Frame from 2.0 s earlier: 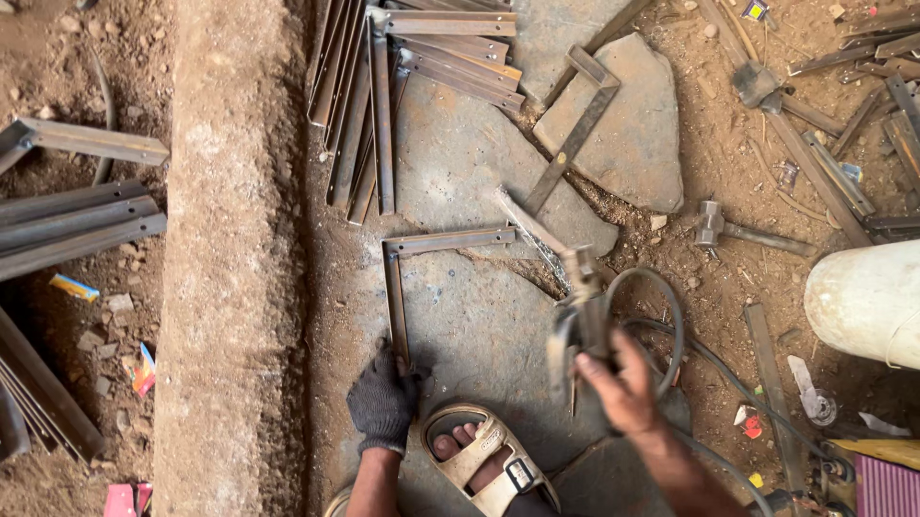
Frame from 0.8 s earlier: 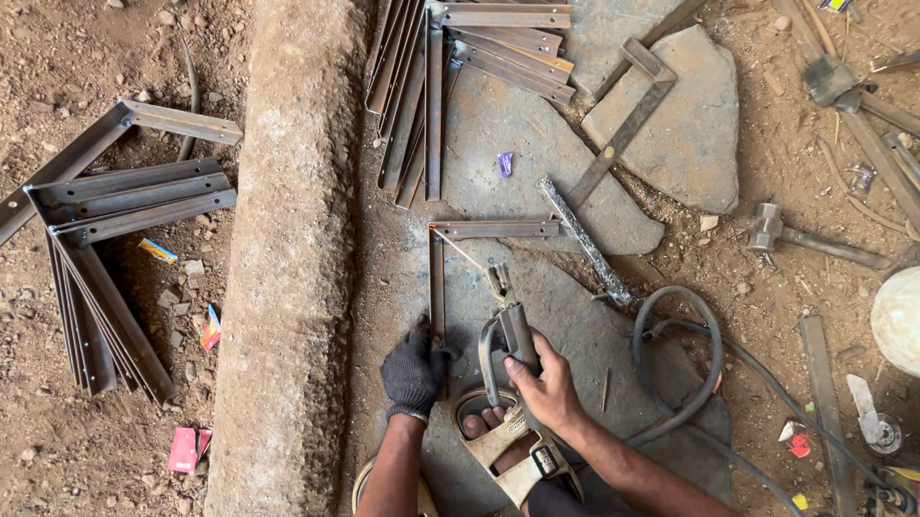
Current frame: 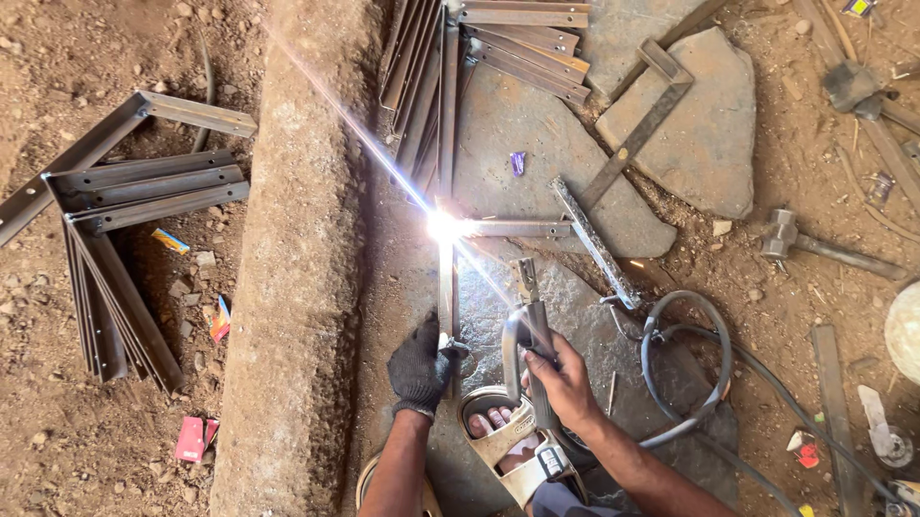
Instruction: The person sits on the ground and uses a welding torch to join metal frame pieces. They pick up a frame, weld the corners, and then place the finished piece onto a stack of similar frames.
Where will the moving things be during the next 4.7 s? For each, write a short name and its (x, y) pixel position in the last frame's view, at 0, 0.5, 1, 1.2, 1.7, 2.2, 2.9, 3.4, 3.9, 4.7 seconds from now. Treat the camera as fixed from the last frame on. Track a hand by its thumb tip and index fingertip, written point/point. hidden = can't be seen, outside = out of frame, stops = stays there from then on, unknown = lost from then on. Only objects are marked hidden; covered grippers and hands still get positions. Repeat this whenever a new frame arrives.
welding electrode holder: (538, 325) (532, 328) (529, 332) (527, 334) (526, 334) (523, 336) (515, 341) (512, 346) (498, 348) (504, 349)
right hand: (528, 357)/(526, 335) (522, 360)/(519, 342) (520, 363)/(520, 337) (520, 364)/(519, 338) (516, 366)/(516, 341) (515, 368)/(513, 345) (507, 373)/(516, 340) stops

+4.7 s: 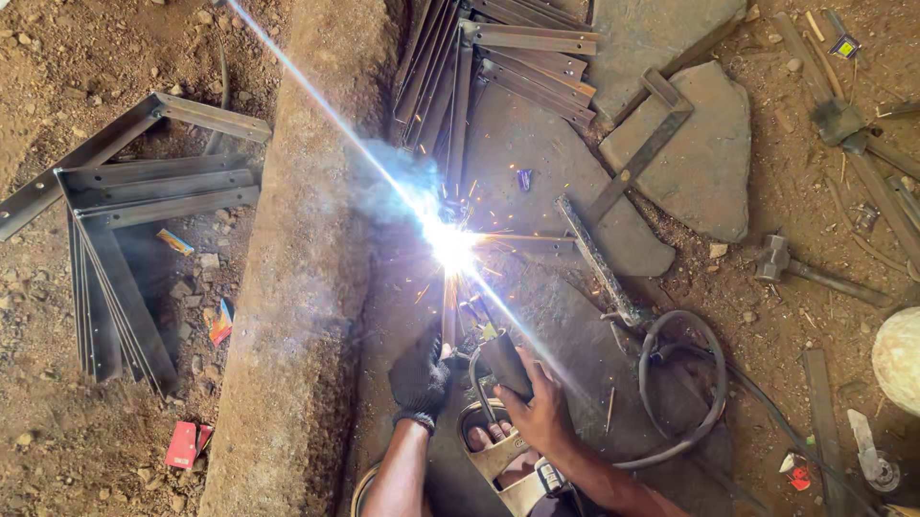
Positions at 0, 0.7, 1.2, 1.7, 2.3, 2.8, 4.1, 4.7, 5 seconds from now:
welding electrode holder: (503, 362) (504, 359) (505, 358) (550, 357) (655, 359) (712, 358) (649, 313) stops
L-shaped steel angle bracket: (450, 280) (451, 277) (452, 277) (454, 273) (454, 255) (516, 245) (581, 241) stops
left hand: (449, 349)/(441, 317) (452, 345)/(440, 325) (453, 347)/(440, 325) (453, 346)/(439, 332) (456, 348)/(422, 329) (491, 329)/(504, 338) (535, 308)/(547, 311) (536, 312)/(545, 312) (534, 303)/(541, 316)
right hand: (499, 388)/(519, 348) (502, 386)/(521, 349) (502, 385)/(522, 347) (539, 382)/(558, 347) (626, 383)/(648, 353) (672, 382)/(696, 353) (632, 343)/(653, 314) stops

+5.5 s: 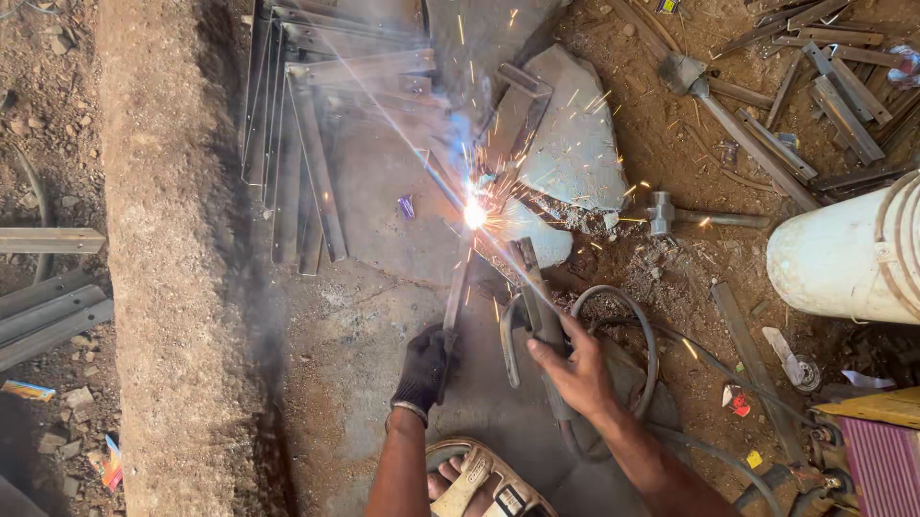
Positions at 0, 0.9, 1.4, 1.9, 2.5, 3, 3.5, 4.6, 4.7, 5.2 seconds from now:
welding electrode holder: (540, 307) (544, 305) (543, 308) (543, 309) (543, 310) (556, 305) (571, 306) (592, 288) stops
L-shaped steel angle bracket: (464, 256) (462, 255) (465, 257) (463, 259) (463, 260) (467, 256) (472, 256) (317, 101) (305, 91) (310, 87)
left hand: (447, 329)/(458, 331) (443, 335)/(455, 337) (450, 336)/(457, 340) (447, 332)/(457, 342) (447, 331)/(458, 341) (446, 332)/(459, 336) (449, 326)/(462, 334) (356, 188)/(340, 197) (337, 175)/(330, 176) (337, 177)/(312, 181)
right hand: (531, 344)/(541, 305) (537, 342)/(538, 325) (535, 344)/(544, 308) (535, 345)/(542, 311) (535, 346)/(543, 308) (545, 341)/(548, 321) (561, 339)/(570, 312) (577, 311)/(611, 291) stops

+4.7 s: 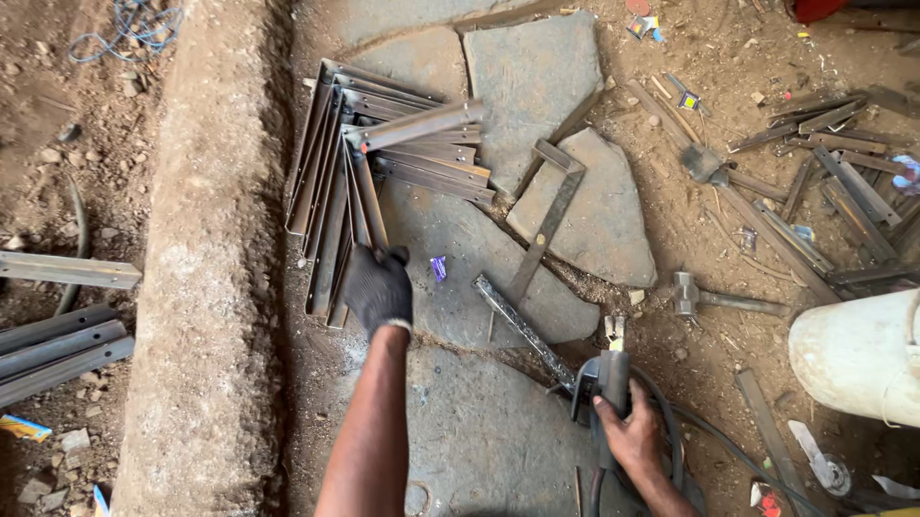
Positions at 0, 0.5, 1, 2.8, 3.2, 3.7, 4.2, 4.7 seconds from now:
welding electrode holder: (614, 379) (613, 379) (612, 376) (597, 361) (580, 354) (570, 361) (576, 381) (581, 392)
L-shaped steel angle bracket: (359, 172) (364, 169) (363, 167) (334, 185) stops
L-shaped steel angle bracket: (29, 383) (29, 383) (29, 383) outside outside outside (350, 371) (353, 377)
left hand: (385, 249)/(377, 249) (384, 250)/(359, 252) (395, 280)/(339, 248) outside outside outside (360, 454)/(356, 443) (371, 450)/(352, 437)
right hand: (598, 399)/(633, 379) (598, 400)/(632, 380) (598, 397)/(629, 379) (578, 380)/(591, 361) (548, 372)/(587, 354) (539, 381)/(573, 364) (548, 405)/(582, 394) (552, 413)/(583, 405)

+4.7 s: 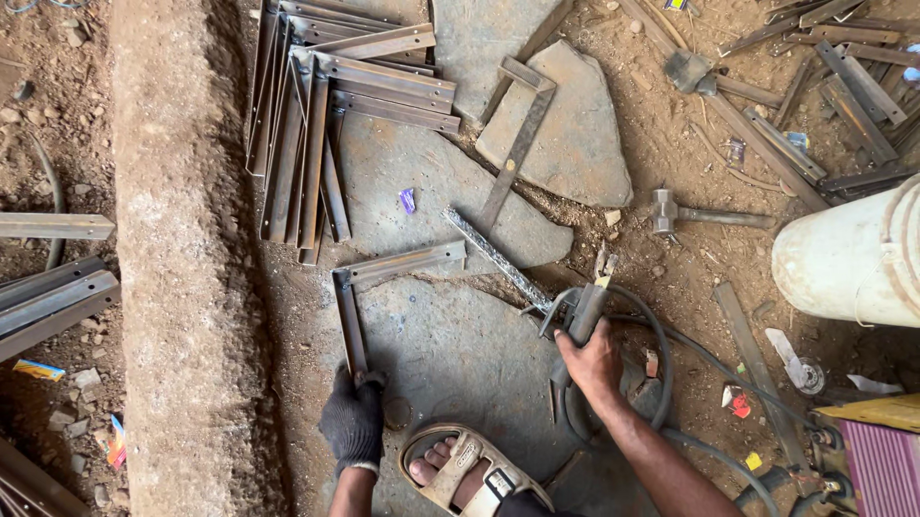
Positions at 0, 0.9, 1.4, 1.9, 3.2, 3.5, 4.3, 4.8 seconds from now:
welding electrode holder: (588, 313) (571, 307) (428, 338) (419, 339) (419, 347) stops
left hand: (374, 372)/(356, 361) (370, 396)/(345, 370) (370, 402)/(345, 372) (374, 404)/(344, 370) (373, 406)/(343, 371) (375, 405)/(347, 372) stops
right hand: (558, 334)/(590, 325) (554, 361)/(554, 329) (427, 387)/(436, 362) (418, 387)/(431, 365) (413, 399)/(416, 376) stops

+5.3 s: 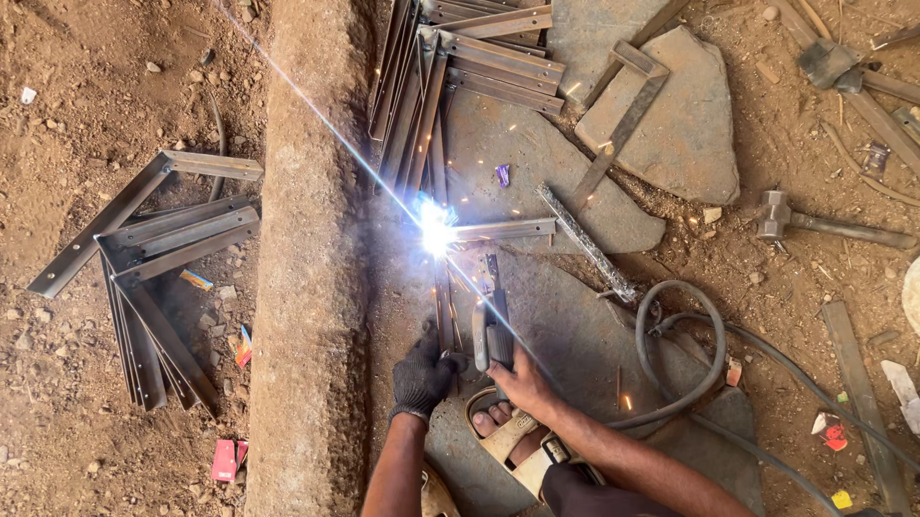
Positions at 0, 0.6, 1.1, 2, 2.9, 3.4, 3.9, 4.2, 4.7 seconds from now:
welding electrode holder: (496, 319) (494, 322) (570, 305) (513, 323) (506, 316) stops
left hand: (459, 358)/(434, 321) (457, 357)/(437, 322) (456, 357)/(446, 337) (463, 359)/(439, 324) (467, 364)/(438, 315) (462, 360)/(448, 327) (468, 357)/(446, 325) (471, 361)/(450, 326) (469, 358)/(459, 337)
right hand: (486, 365)/(499, 338) (488, 366)/(502, 339) (551, 353)/(566, 328) (524, 354)/(537, 318) stops

